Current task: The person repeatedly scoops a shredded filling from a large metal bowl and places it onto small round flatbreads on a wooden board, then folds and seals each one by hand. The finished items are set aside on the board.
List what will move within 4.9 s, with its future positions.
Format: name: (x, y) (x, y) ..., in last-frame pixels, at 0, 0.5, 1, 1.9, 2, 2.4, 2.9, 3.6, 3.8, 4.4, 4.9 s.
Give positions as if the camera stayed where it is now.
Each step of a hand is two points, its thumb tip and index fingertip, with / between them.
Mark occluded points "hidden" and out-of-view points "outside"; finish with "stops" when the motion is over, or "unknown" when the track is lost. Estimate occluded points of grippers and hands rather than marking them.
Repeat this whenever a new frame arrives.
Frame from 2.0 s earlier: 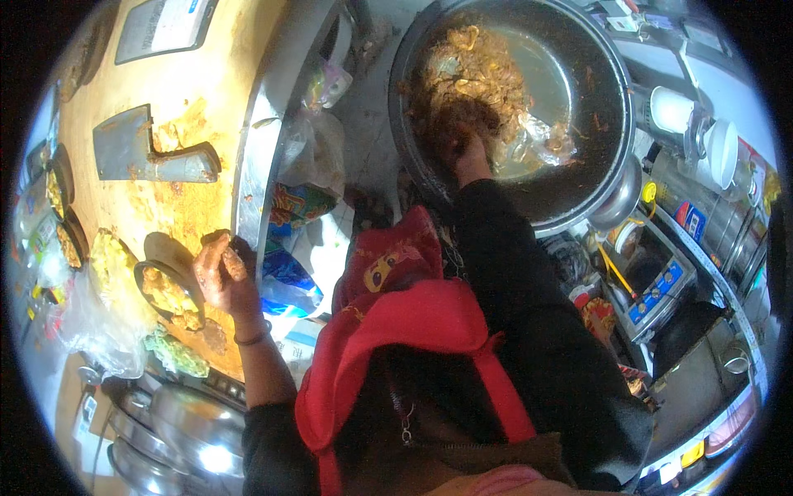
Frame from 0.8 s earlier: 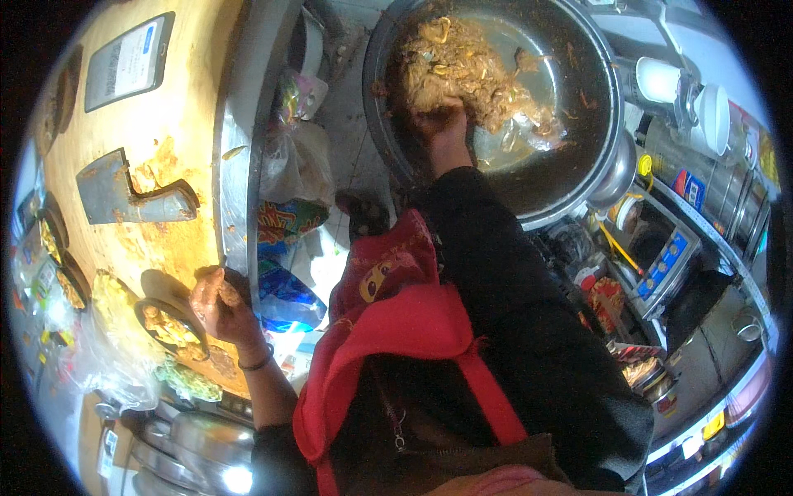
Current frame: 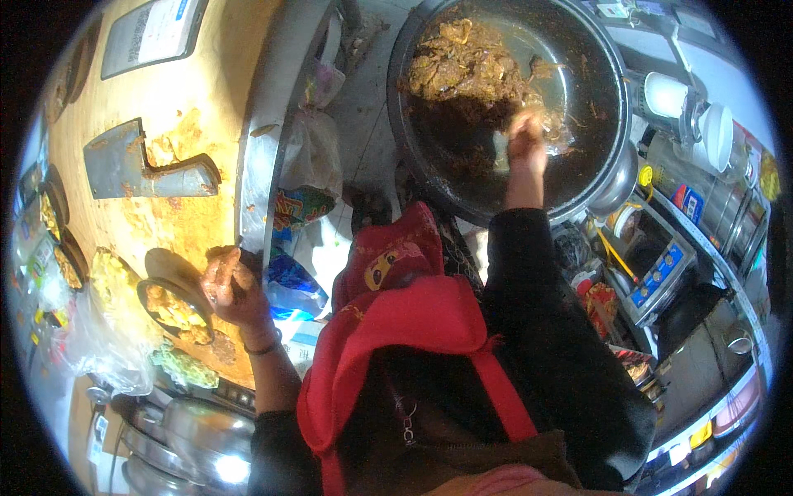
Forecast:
handful of shredded brown meat: hidden hidden hidden hidden (423, 96) (478, 92) (300, 130) (159, 307) (164, 298) (162, 304) (157, 299)
left hand: (235, 258)/(235, 252) (233, 267)/(235, 262) (234, 265)/(236, 259) (236, 266)/(237, 258) (236, 267)/(237, 259) (239, 260)/(240, 252) (272, 282)/(266, 270) (179, 320)/(156, 310) (171, 311)/(162, 301) (163, 314)/(152, 308) (179, 308)/(161, 304)
right hand: (530, 122)/(523, 113) (472, 89)/(462, 81) (538, 67)/(539, 58) (415, 86)/(404, 87) (421, 87)/(410, 86) (488, 83)/(479, 76) (283, 140)/(263, 106) (144, 314)/(142, 303) (150, 304)/(147, 292) (161, 304)/(135, 295) (158, 312)/(140, 299)

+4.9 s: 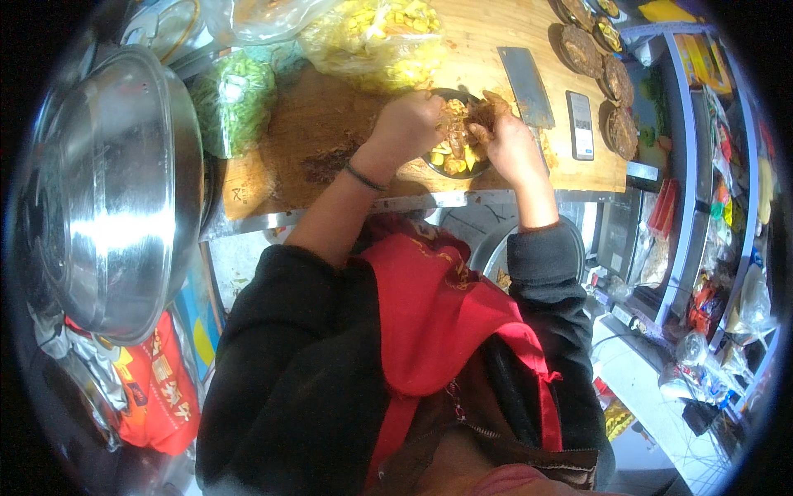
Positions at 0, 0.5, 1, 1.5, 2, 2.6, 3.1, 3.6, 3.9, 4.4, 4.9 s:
handful of shredded brown meat: (468, 117) (461, 115) (452, 111) (457, 120) (455, 117) (472, 113) (466, 107) (466, 112) (463, 112) (449, 112) (439, 123)
left hand: (438, 128)/(441, 108) (443, 115)/(447, 94) (433, 104)/(438, 92) (430, 124)/(423, 115) (437, 119)/(439, 107) (455, 120)/(455, 107) (438, 110)/(437, 104) (453, 124)/(449, 114) (447, 118)/(441, 110) (420, 96)/(421, 80) (426, 136)/(428, 96)
right hand: (480, 125)/(482, 104) (487, 123)/(494, 112) (469, 110)/(473, 103) (464, 154)/(480, 138) (451, 120)/(445, 118) (476, 119)/(480, 110) (469, 107)/(473, 102) (494, 115)/(494, 106) (495, 129)/(492, 117) (489, 132)/(490, 117) (429, 137)/(432, 120)

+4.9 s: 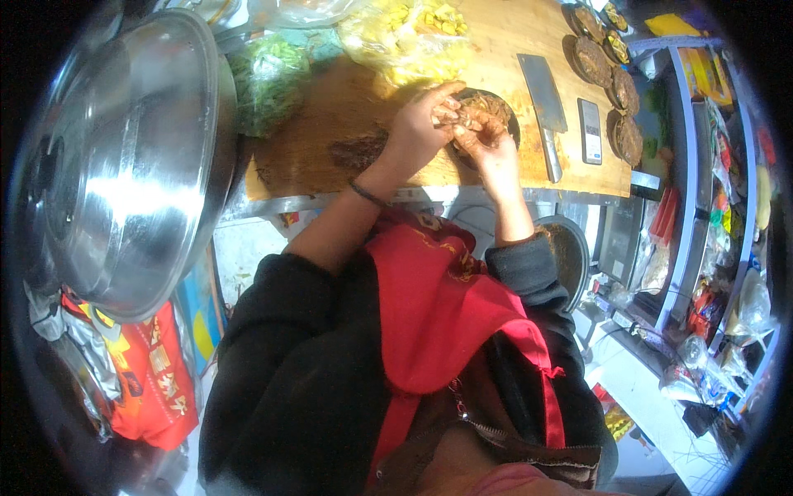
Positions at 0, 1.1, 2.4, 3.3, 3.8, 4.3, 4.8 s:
handful of shredded brown meat: (468, 117) (486, 119) (481, 105) stops
flat slice of brown meat: (356, 151) (356, 151) (356, 151) (356, 151) (386, 165) (374, 155) (374, 155)
left hand: (456, 128)/(460, 90) (477, 109)/(483, 101) (476, 98)/(469, 94) (376, 112)/(373, 103) (394, 172)/(390, 157) (325, 174)/(333, 155) (357, 149)/(355, 130)
right hand: (459, 129)/(461, 114) (501, 124)/(497, 116) (498, 102)/(507, 106) (475, 122)/(472, 113) (405, 176)/(401, 154) (421, 179)/(408, 163) (538, 145)/(551, 123)

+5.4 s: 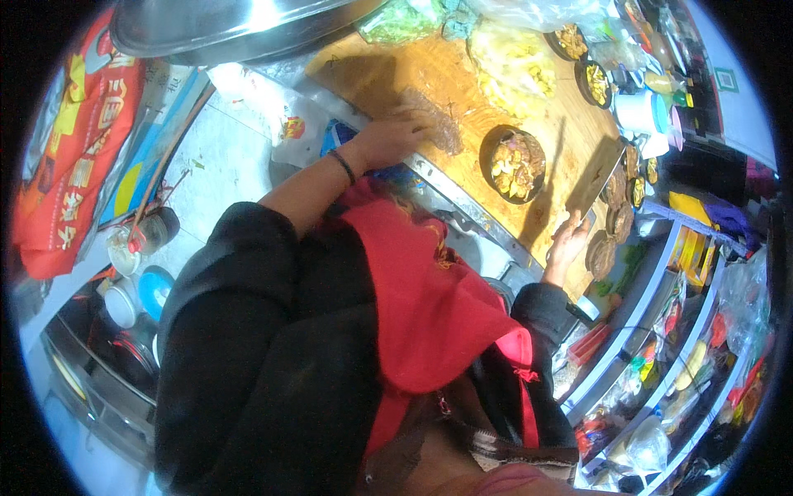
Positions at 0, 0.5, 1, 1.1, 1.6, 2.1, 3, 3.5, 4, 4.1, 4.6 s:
steel cleaver: (590, 193) (456, 131) (458, 132) (456, 130) (438, 111) (466, 158) (558, 182) stops
flat slice of brown meat: (435, 122) (428, 126) (433, 131) (433, 131) (424, 124) (423, 118) (454, 122) (526, 165) (526, 153) stops
left hand: (417, 143)/(430, 134) (411, 140)/(419, 130) (408, 131)/(414, 121) (409, 130)/(412, 123) (409, 125)/(412, 114) (401, 117)/(404, 106) (456, 111)/(461, 106) (533, 149)/(538, 154) (520, 140)/(521, 135) stops
right hand: (570, 212)/(575, 209) (479, 175)/(484, 169) (485, 172)/(492, 166) (483, 170)/(491, 165) (460, 145)/(471, 151) (491, 202)/(497, 195) (547, 204)/(557, 203) (542, 170)/(533, 162) (538, 166)/(538, 168) (537, 165)/(539, 168) (539, 184)/(544, 184)

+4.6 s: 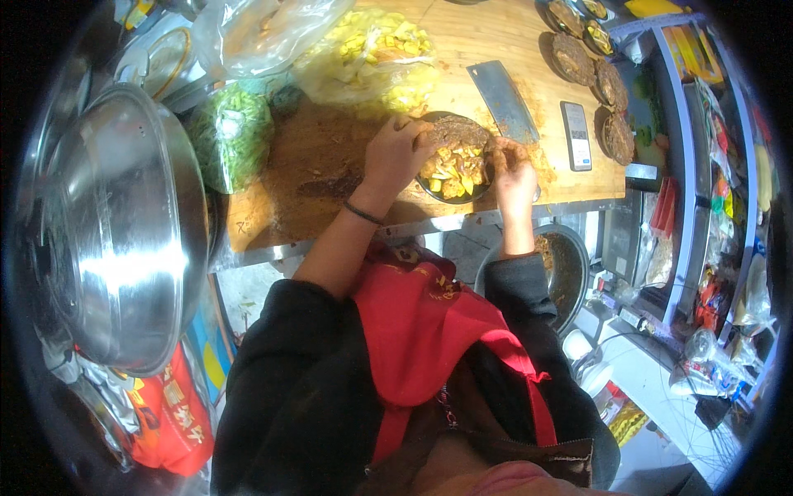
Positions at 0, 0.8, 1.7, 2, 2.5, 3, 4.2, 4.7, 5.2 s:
narrow strip of brown meat: (327, 187) (327, 187) (339, 187) (334, 191) (374, 182) (460, 137) (458, 141) (460, 141) hidden
left hand: (430, 139)/(427, 130) (314, 184)/(309, 165) (314, 197)/(323, 178) (324, 191)/(326, 176) (359, 157)/(351, 153) (433, 132)/(434, 126) (422, 144)/(418, 138) (412, 152)/(418, 142) (493, 154)/(508, 141)
right hand: (492, 149)/(498, 141) (397, 182)/(390, 169) (373, 176)/(379, 172) (346, 202)/(346, 172) (394, 202)/(396, 190) (483, 148)/(485, 143) (493, 148)/(496, 147) (514, 213)/(514, 205) (535, 250)/(528, 243)

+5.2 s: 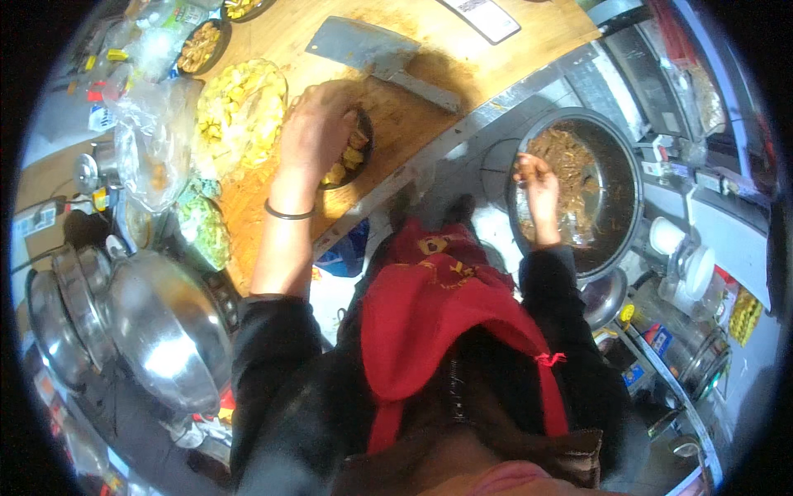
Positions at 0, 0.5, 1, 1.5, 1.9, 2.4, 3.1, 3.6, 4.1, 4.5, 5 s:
clump of shredded brown meat: hidden hidden hidden hidden (532, 166) (577, 171) (367, 108) (364, 98) (379, 95) (380, 110) (385, 104)
left hand: (348, 114)/(352, 90) (348, 123)/(351, 101) (340, 117)/(350, 100) (326, 120)/(340, 105) (325, 117)/(330, 104) (334, 118)/(340, 108) (343, 113)/(339, 98) (344, 115)/(342, 97) (356, 110)/(357, 90) (356, 112)/(359, 97) (350, 107)/(348, 100)
right hand: (524, 159)/(516, 155) (552, 192)/(540, 189) (519, 231)/(522, 231) (497, 199)/(495, 196) (540, 171)/(532, 163) (581, 173)/(586, 167) (367, 125)/(366, 104) (364, 105)/(365, 98) (388, 91)/(384, 76) (400, 100)/(396, 87) (406, 110)/(396, 89)

